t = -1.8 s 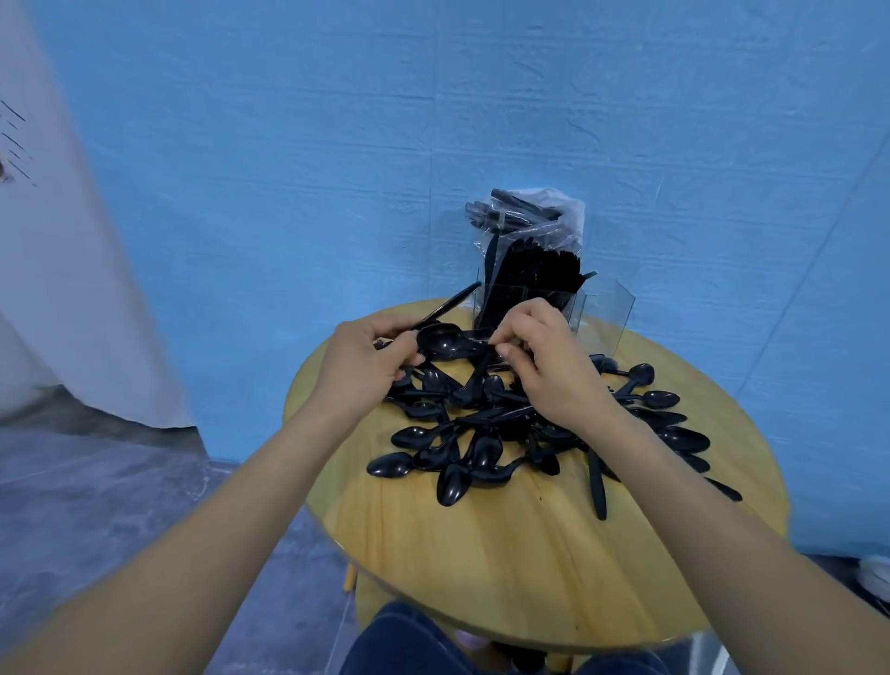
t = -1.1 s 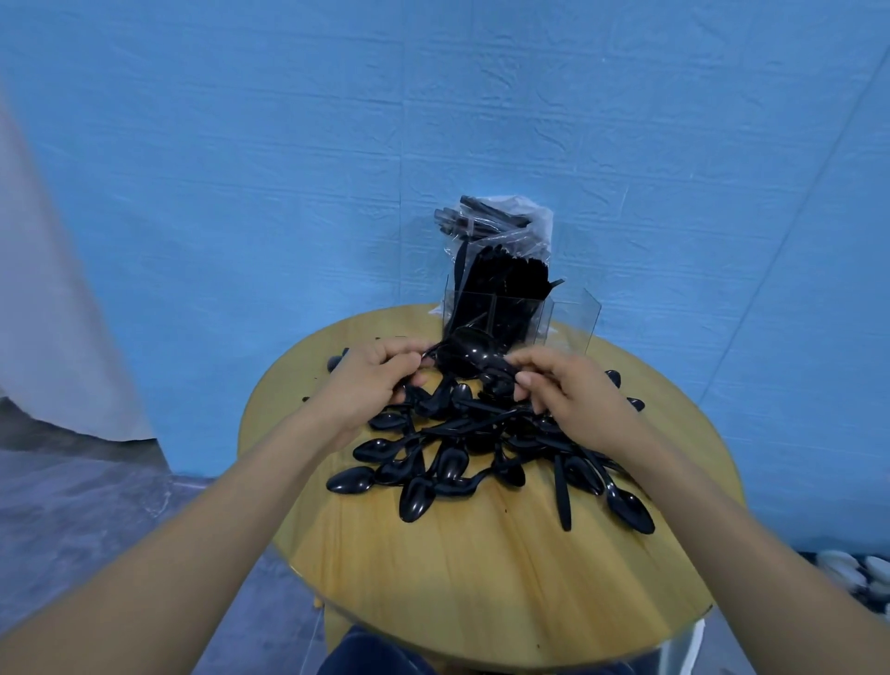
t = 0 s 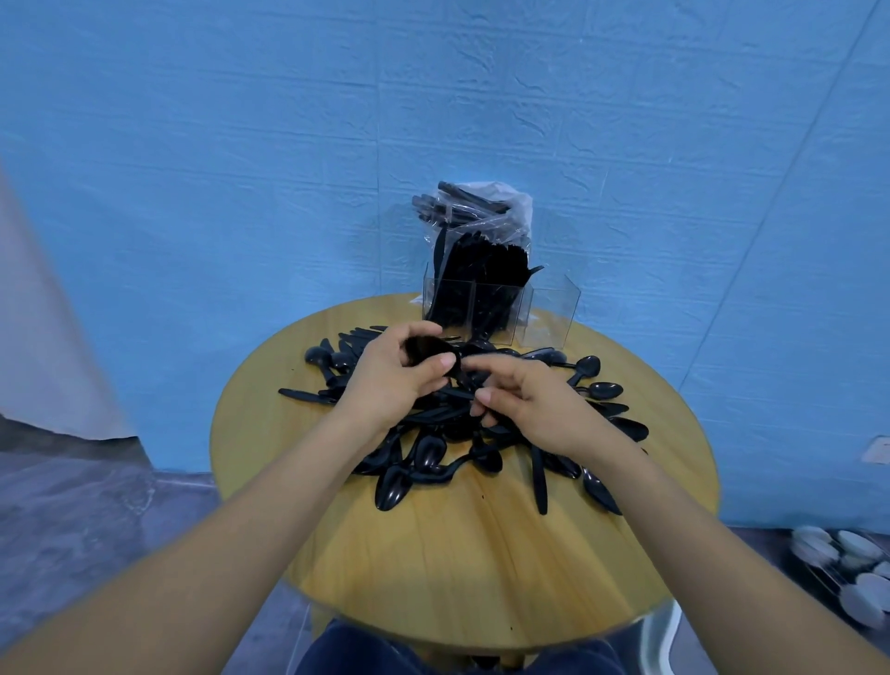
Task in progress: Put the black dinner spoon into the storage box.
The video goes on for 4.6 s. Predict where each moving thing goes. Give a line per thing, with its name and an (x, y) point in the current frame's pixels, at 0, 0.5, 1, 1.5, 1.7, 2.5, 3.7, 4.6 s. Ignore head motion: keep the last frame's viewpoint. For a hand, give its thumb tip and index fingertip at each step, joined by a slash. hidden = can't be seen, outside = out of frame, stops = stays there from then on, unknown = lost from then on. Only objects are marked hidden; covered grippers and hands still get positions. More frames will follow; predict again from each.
bunch of black plastic spoons: (430, 353) (381, 378) (302, 444) (310, 448) (312, 444) (291, 445) (375, 390) (306, 431)
left hand: (450, 355)/(445, 331) (380, 357)/(394, 362) (310, 403)/(332, 417) (318, 407)/(343, 418) (323, 404)/(342, 423) (291, 404)/(317, 410) (371, 363)/(389, 365) (306, 399)/(330, 404)
right hand: (478, 388)/(454, 363) (411, 401)/(415, 403) (423, 473)/(389, 439) (395, 415)/(394, 416) (351, 389)/(353, 386) (365, 450)/(358, 403) (382, 382)/(373, 364) (376, 467)/(379, 406)

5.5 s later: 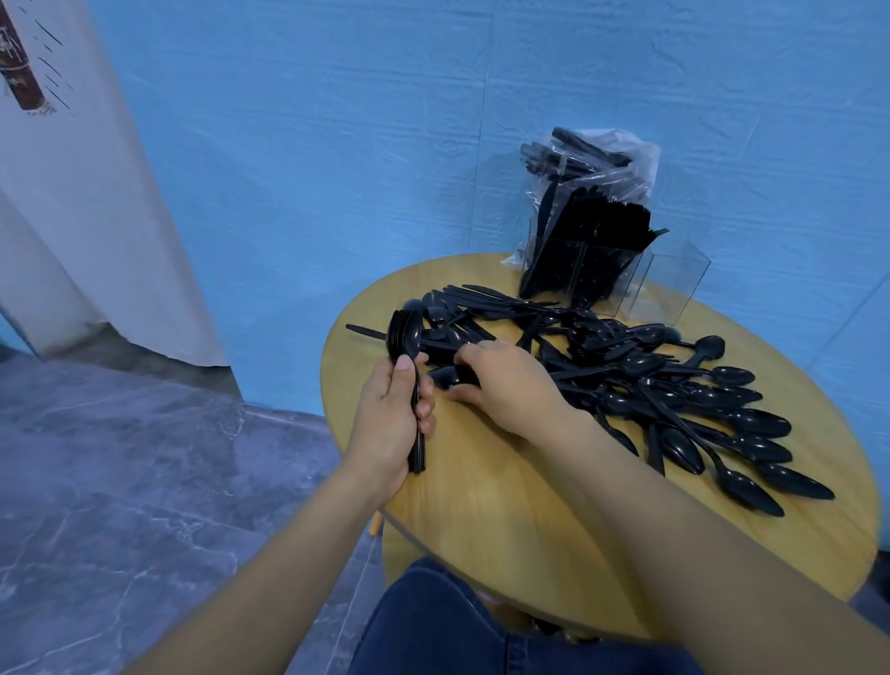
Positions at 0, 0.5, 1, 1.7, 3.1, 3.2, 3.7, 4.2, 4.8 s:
bunch of black plastic spoons: (410, 387) (417, 384) (485, 366) (566, 385) (542, 380) (542, 380) (598, 371) (651, 402) (634, 395)
left hand: (405, 352)/(432, 355) (413, 346)/(439, 349) (496, 338)/(509, 344) (562, 354)/(581, 372) (541, 373)/(552, 405) (540, 374)/(553, 404) (594, 369)/(613, 376) (661, 379)/(679, 351) (633, 393)/(660, 406)
right hand: (443, 381)/(458, 357) (496, 350)/(481, 356) (510, 342)/(514, 338) (582, 344)/(576, 359) (640, 399)/(626, 380) (654, 382)/(633, 367) (663, 358)/(678, 356) (688, 334)/(718, 341) (700, 441)/(704, 396)

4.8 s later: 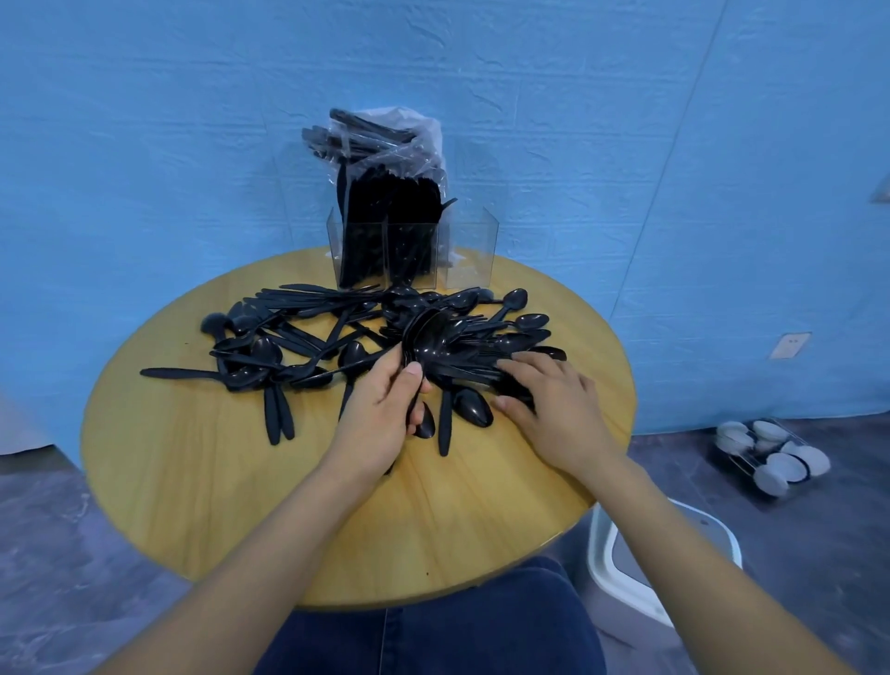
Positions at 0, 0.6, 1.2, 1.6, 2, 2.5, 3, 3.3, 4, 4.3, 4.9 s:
bunch of black plastic spoons: (416, 362) (411, 354) (389, 321) (383, 300) (388, 283) (398, 274) (428, 231) (496, 194) (463, 237) (472, 229) (472, 229)
left hand: (415, 359)/(439, 366) (412, 354)/(430, 363) (393, 286)/(421, 299) (384, 261)/(413, 274) (398, 255)/(413, 267) (405, 242)/(428, 245) (438, 209)/(448, 216) (466, 193)/(476, 212) (442, 237)/(457, 199) (452, 256)/(461, 225) (441, 353)/(450, 310)
right hand: (495, 387)/(498, 345) (498, 346)/(497, 346) (418, 312)/(395, 294) (413, 290)/(386, 283) (404, 256)/(400, 263) (428, 254)/(404, 234) (434, 184)/(431, 181) (504, 159)/(507, 158) (479, 183)/(473, 196) (516, 231)/(519, 232) (522, 354)/(534, 330)

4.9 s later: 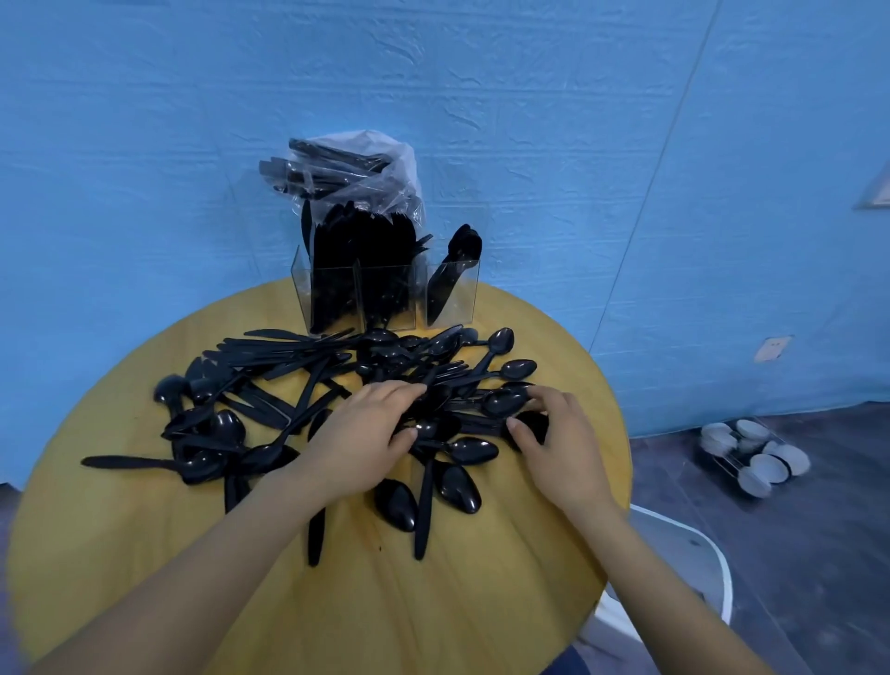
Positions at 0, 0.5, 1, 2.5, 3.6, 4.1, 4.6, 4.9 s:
bunch of black plastic spoons: (503, 425) (517, 418) (524, 401) (464, 300) (422, 329) (420, 345) (403, 380) (408, 382)
left hand: (422, 421)/(431, 369) (425, 406)/(412, 366) (409, 381)/(408, 363) (374, 339)/(378, 311) (421, 318)/(427, 293) (412, 328)/(420, 311) (393, 325)/(399, 318) (406, 325)/(390, 317)
right hand: (510, 416)/(522, 385) (527, 402)/(530, 409) (555, 389)/(551, 386) (500, 249)/(504, 253) (448, 289)/(409, 314) (421, 325)/(407, 327) (404, 347)/(393, 346) (418, 340)/(405, 336)

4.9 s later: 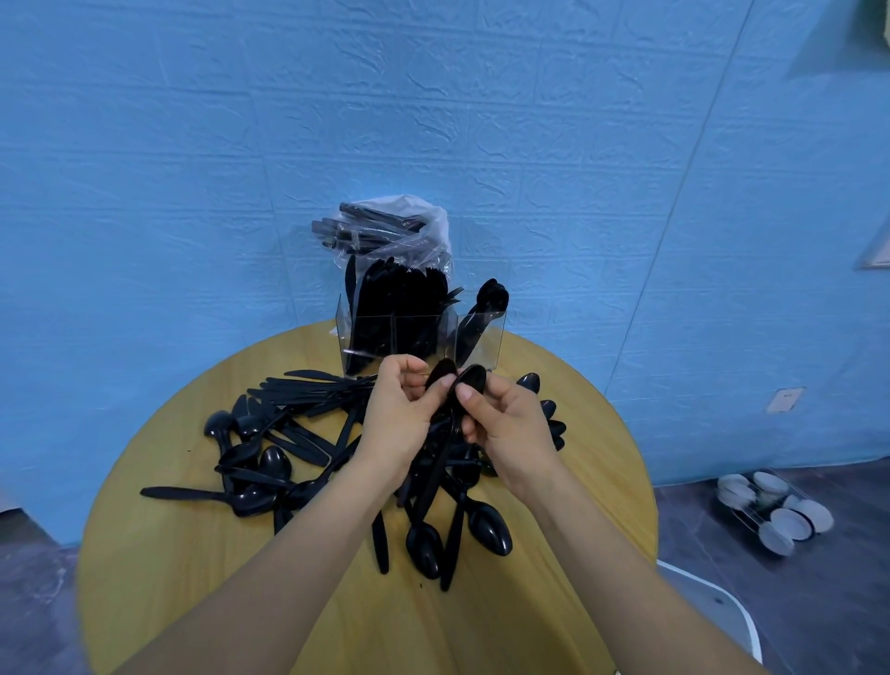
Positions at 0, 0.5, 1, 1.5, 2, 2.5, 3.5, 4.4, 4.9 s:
bunch of black plastic spoons: (448, 425) (452, 428) (439, 431) (453, 411) (419, 439) (390, 471) (408, 440) (386, 404) (417, 418)
left hand: (446, 372)/(432, 365) (441, 367)/(480, 431) (434, 380)/(458, 418) (454, 396)/(470, 401) (424, 442)/(428, 476) (390, 482)/(398, 490) (411, 457)/(409, 440) (381, 416)/(373, 435) (424, 421)/(436, 430)
right hand: (458, 387)/(446, 383) (455, 393)/(449, 404) (444, 389)/(436, 371) (456, 367)/(451, 341) (454, 395)/(446, 412) (458, 512)/(488, 495) (480, 465)/(476, 471) (500, 400)/(486, 401) (459, 417)/(452, 429)

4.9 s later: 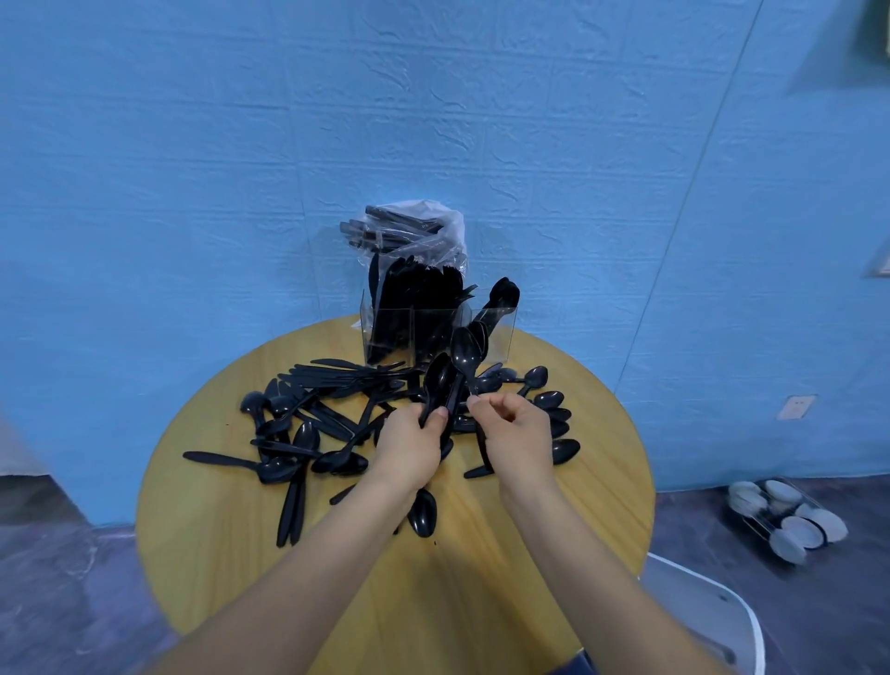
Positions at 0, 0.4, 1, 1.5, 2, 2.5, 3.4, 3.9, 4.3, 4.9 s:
bunch of black plastic spoons: (434, 397) (444, 397) (448, 394) (436, 390) (456, 413) (454, 409) (509, 288) (499, 286) (489, 303) (494, 310)
left hand: (440, 399)/(451, 408) (449, 403)/(460, 423) (459, 402)/(470, 421) (447, 392)/(463, 403) (447, 385)/(472, 391) (451, 383)/(473, 407) (475, 302)/(483, 307) (468, 329)/(483, 297) (467, 335)/(482, 298) (502, 401)/(489, 379)
right hand: (472, 395)/(466, 404) (471, 390)/(487, 379) (472, 379)/(475, 382) (492, 368)/(498, 370) (452, 416)/(464, 413) (457, 400)/(460, 410) (529, 256)/(535, 260) (513, 257)/(519, 262) (493, 290)/(508, 267) (552, 417)/(562, 407)

